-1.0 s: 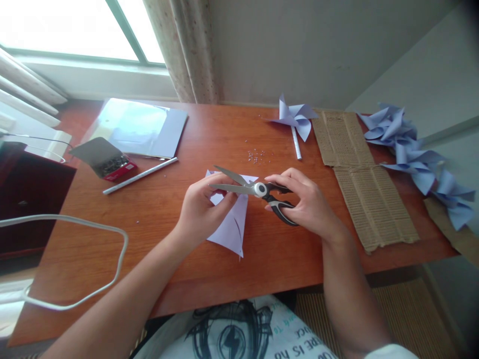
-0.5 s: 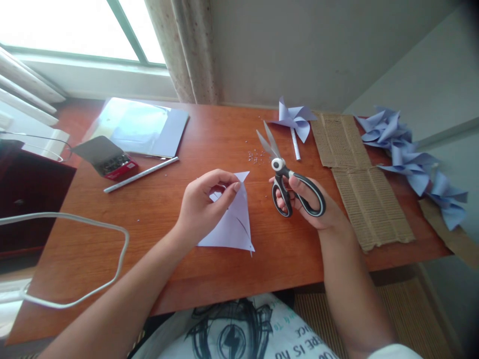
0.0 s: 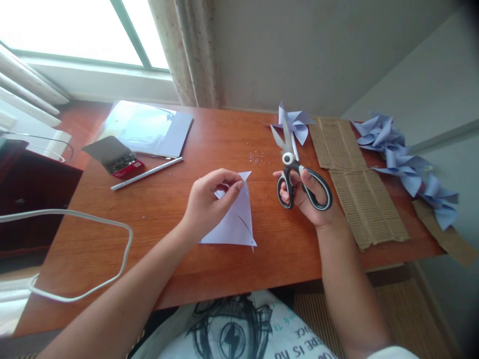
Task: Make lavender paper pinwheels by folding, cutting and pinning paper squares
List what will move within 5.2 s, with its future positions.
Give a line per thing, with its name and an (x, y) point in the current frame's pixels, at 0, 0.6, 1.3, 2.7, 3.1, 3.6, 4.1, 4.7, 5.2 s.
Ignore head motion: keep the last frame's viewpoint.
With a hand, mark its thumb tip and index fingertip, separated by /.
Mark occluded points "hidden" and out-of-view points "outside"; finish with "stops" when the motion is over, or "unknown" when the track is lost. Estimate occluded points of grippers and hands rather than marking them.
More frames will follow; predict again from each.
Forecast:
black and white scissors: (289, 160) (281, 175) (298, 183) (317, 197) stops
slit lavender paper square: (231, 213) (231, 215) (231, 215) (224, 215) (219, 215) (236, 187) (239, 185) (239, 190) (239, 190)
left hand: (243, 185)/(242, 187) (243, 186)/(243, 188) (242, 185)/(241, 187) (241, 179)/(236, 183) (241, 177)/(236, 187) (204, 152)/(197, 145) (217, 162)/(218, 165) (216, 161)/(211, 165) (215, 160)/(211, 167)
right hand: (301, 169)/(279, 177) (289, 193)/(293, 174) (307, 195)/(307, 183) (239, 185)/(238, 189) (236, 188)/(237, 190) (265, 163)/(267, 164) (269, 161)/(272, 161) (263, 160)/(264, 163) (263, 160)/(266, 164)

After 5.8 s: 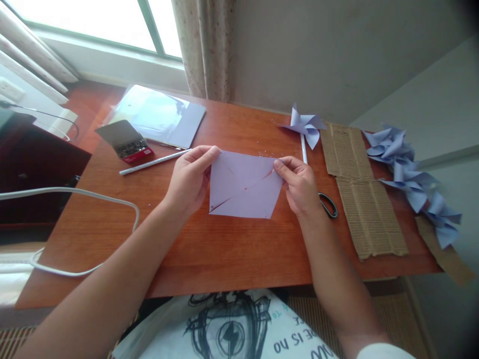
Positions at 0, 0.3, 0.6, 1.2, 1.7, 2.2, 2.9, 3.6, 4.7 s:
slit lavender paper square: (245, 187) (246, 185) (254, 177) (254, 174) (246, 164) (247, 164) (251, 170) stops
left hand: (224, 151)/(221, 156) (223, 149)/(226, 152) (238, 161)/(240, 164) (247, 176)/(243, 175) (240, 166)/(237, 165) (241, 167)/(238, 166) (140, 147)/(130, 141) (148, 149)/(140, 146) (169, 146)/(161, 141)
right hand: (274, 161)/(276, 166) (276, 160)/(277, 164) (286, 154)/(285, 160) (291, 151)/(289, 154) (279, 157)/(281, 155) (277, 159)/(278, 158) (274, 162)/(274, 163) stops

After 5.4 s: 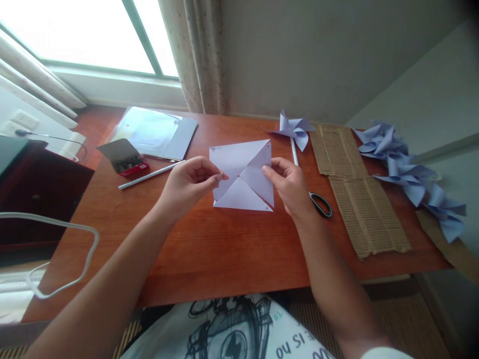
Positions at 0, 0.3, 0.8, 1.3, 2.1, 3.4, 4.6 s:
slit lavender paper square: (239, 177) (240, 177) (226, 203) (226, 203) (226, 203) (240, 185) (240, 186)
small metal pin: (225, 177) (240, 179) (241, 179) (240, 183) hidden hidden (242, 183)
left hand: (227, 179)/(219, 177) (241, 183)/(237, 181) (238, 182)/(236, 182) (242, 181)/(241, 187) (232, 179)/(229, 183) (232, 182)/(226, 192) (239, 188)/(239, 183)
right hand: (262, 168)/(261, 167) (258, 169)/(258, 171) (246, 182)/(244, 181) (243, 184)/(242, 188) (248, 180)/(251, 164) (252, 176)/(255, 171) (250, 177)/(253, 173)

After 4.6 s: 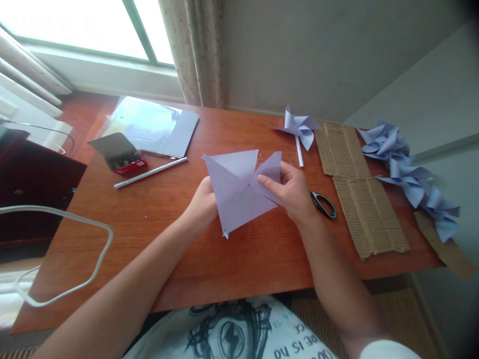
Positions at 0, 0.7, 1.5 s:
left hand: (247, 190)/(246, 183) (209, 154)/(254, 165) (241, 181)/(244, 178)
right hand: (257, 178)/(260, 173) (263, 174)/(265, 172) (280, 165)/(274, 160)

